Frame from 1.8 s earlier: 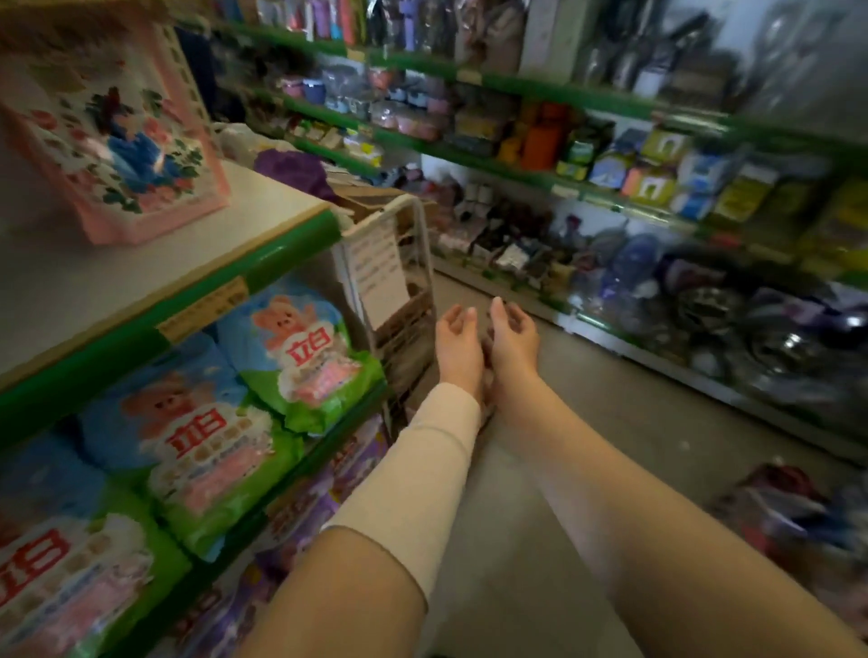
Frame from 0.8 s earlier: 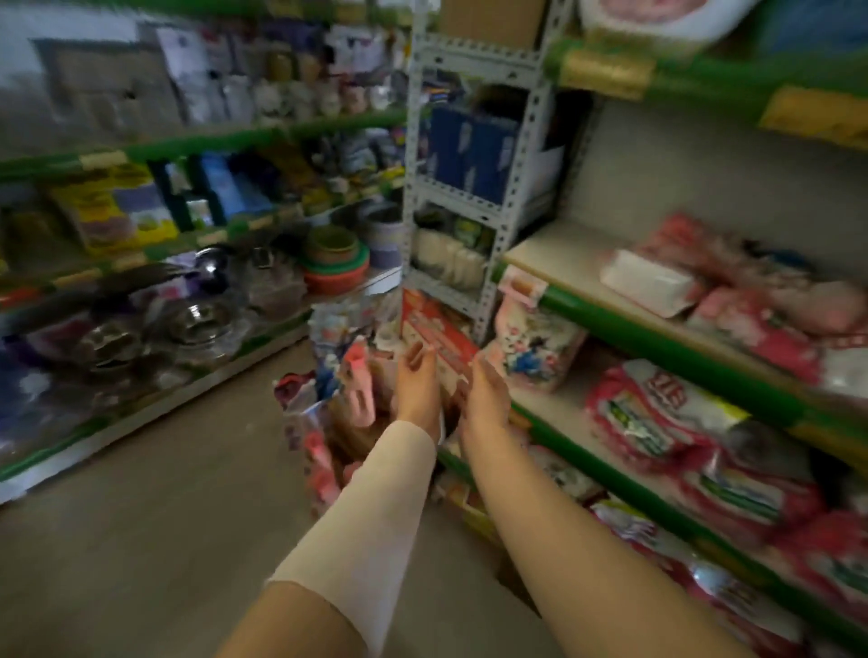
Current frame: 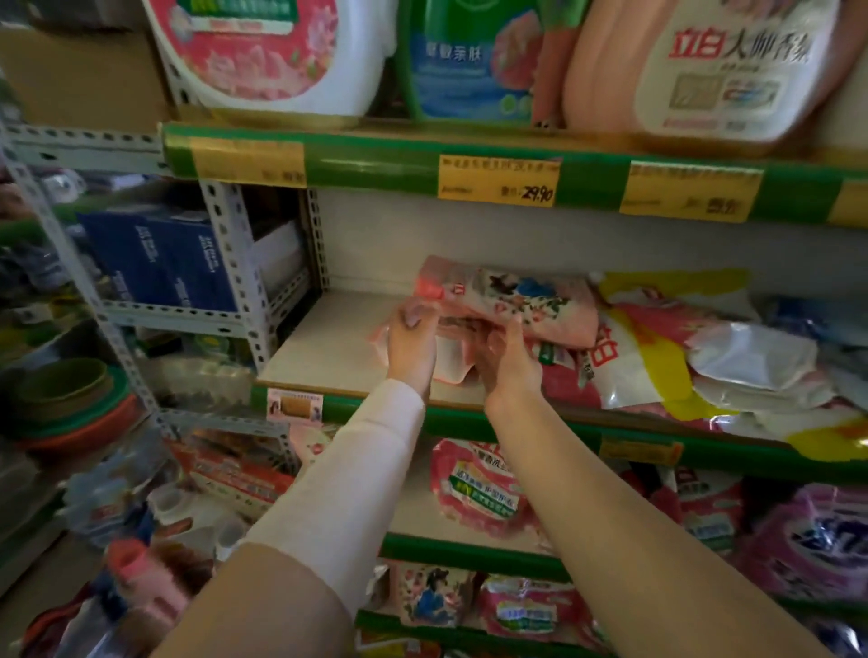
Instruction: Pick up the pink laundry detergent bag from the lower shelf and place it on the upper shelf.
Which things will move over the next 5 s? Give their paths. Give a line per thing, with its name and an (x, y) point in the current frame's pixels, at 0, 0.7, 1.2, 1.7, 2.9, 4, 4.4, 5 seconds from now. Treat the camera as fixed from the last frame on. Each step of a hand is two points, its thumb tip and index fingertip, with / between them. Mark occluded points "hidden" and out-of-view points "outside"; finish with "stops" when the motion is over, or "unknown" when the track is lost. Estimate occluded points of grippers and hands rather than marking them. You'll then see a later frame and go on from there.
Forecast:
pink spouted laundry detergent bag: (513, 298) (513, 301) (494, 291) (494, 305) (465, 342) (224, 430) outside outside
left hand: (442, 302)/(439, 306) (423, 260)/(401, 264) (493, 301)/(484, 302) (474, 317)/(470, 324) (418, 324)/(406, 321) (122, 454)/(134, 444) outside outside
right hand: (504, 313)/(487, 332) (508, 282)/(479, 309) (538, 249)/(513, 290) (543, 241)/(529, 274) (469, 276)/(475, 285) (292, 358)/(262, 385) outside outside

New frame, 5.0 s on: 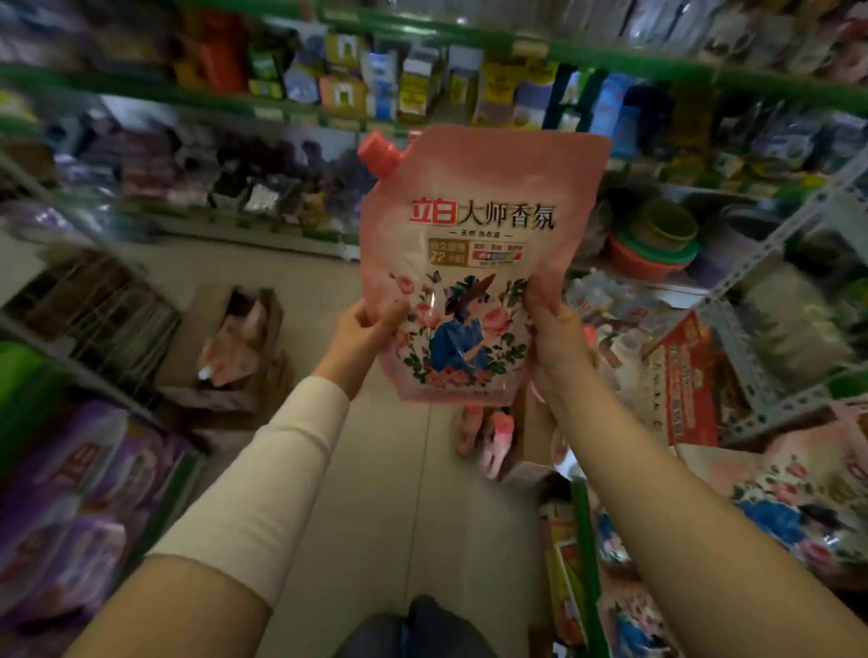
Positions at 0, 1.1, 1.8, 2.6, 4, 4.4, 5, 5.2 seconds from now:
pink spouted laundry detergent bag: (475, 269) (186, 555) (101, 522) outside outside outside outside outside
left hand: (422, 296)/(415, 297) (125, 606)/(147, 610) (51, 584)/(80, 584) outside outside outside outside outside
right hand: (522, 288)/(507, 290) (205, 514)/(220, 536) (119, 474)/(146, 491) outside outside outside outside outside

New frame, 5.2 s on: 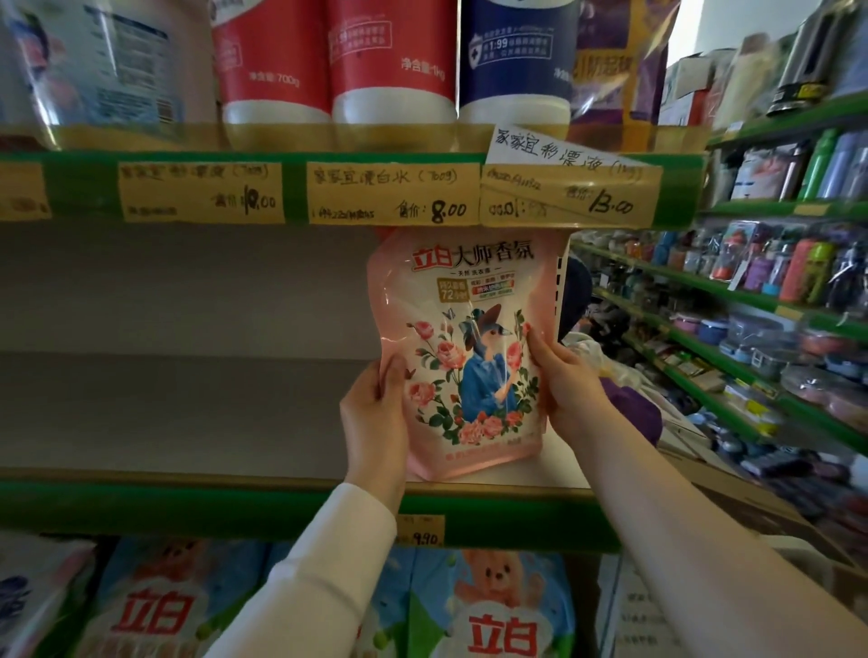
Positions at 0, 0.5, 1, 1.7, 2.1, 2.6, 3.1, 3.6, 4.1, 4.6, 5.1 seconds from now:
left hand: (397, 355)/(415, 362) (388, 341)/(410, 344) (388, 349)/(403, 349) (356, 478)/(375, 471) outside unknown
right hand: (519, 333)/(506, 342) (524, 339)/(523, 348) (529, 339)/(529, 351) (516, 509)/(568, 538) outside unknown

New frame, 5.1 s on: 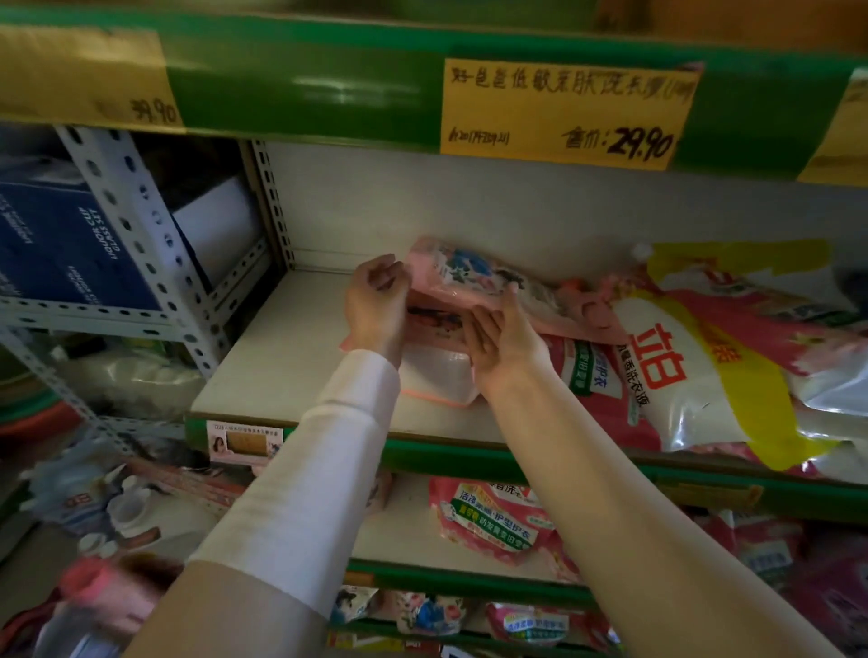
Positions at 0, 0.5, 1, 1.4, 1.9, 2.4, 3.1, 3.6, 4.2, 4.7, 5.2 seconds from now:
pink spouted laundry detergent bag: (509, 290) (510, 294) (486, 339) (488, 342) (481, 345) (470, 318) (455, 300) (336, 353) (144, 589) outside hidden
left hand: (408, 272)/(396, 261) (423, 287)/(420, 276) (399, 323)/(397, 318) (466, 267)/(443, 286) (465, 293)/(448, 297) (427, 299)/(412, 285) (409, 277)/(400, 275) (262, 341)/(257, 344) outside/(34, 652) outside unknown
right hand: (496, 278)/(476, 296) (489, 298)/(475, 315) (524, 350)/(524, 364) (543, 336)/(543, 356) (543, 323)/(546, 329) (506, 293)/(504, 294) (500, 275)/(501, 292) (370, 314)/(376, 322) (179, 523)/(180, 517) outside unknown

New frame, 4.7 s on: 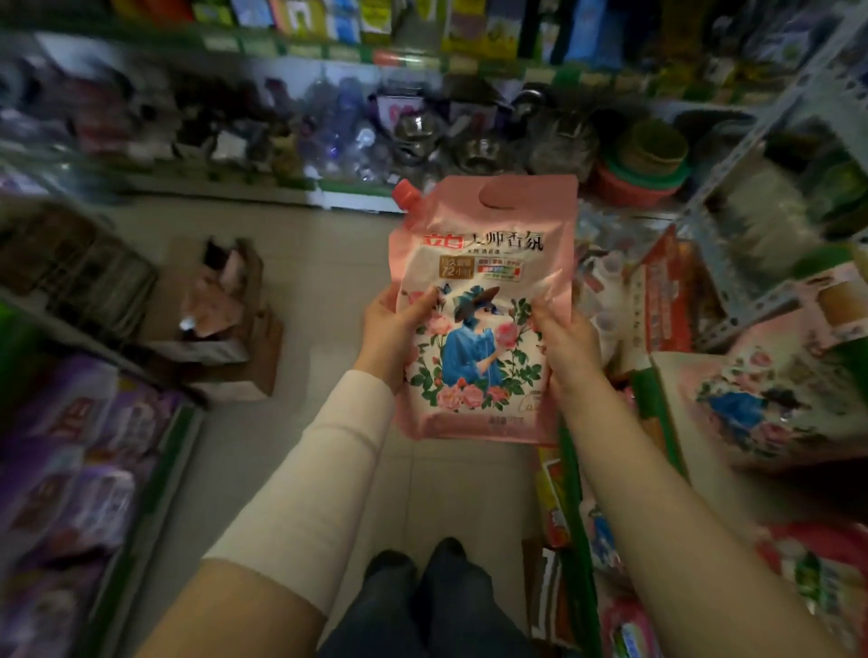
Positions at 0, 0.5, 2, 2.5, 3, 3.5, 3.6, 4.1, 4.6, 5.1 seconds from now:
pink spouted laundry detergent bag: (483, 309) (264, 414) hidden hidden hidden hidden hidden hidden hidden hidden
left hand: (440, 297)/(438, 287) (241, 406)/(241, 400) outside unknown
right hand: (527, 295)/(521, 297) (329, 364)/(333, 377) outside unknown

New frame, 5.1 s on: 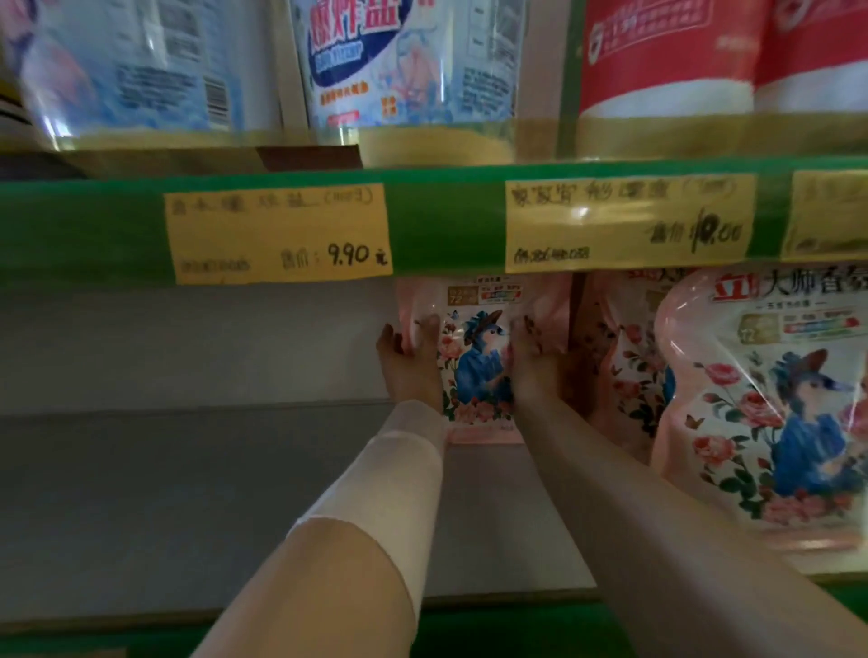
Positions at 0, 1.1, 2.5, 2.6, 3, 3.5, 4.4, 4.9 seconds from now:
pink spouted laundry detergent bag: (481, 353) (503, 391) hidden hidden hidden hidden hidden hidden
left hand: (434, 314)/(397, 321) outside unknown
right hand: (503, 311)/(507, 341) outside unknown

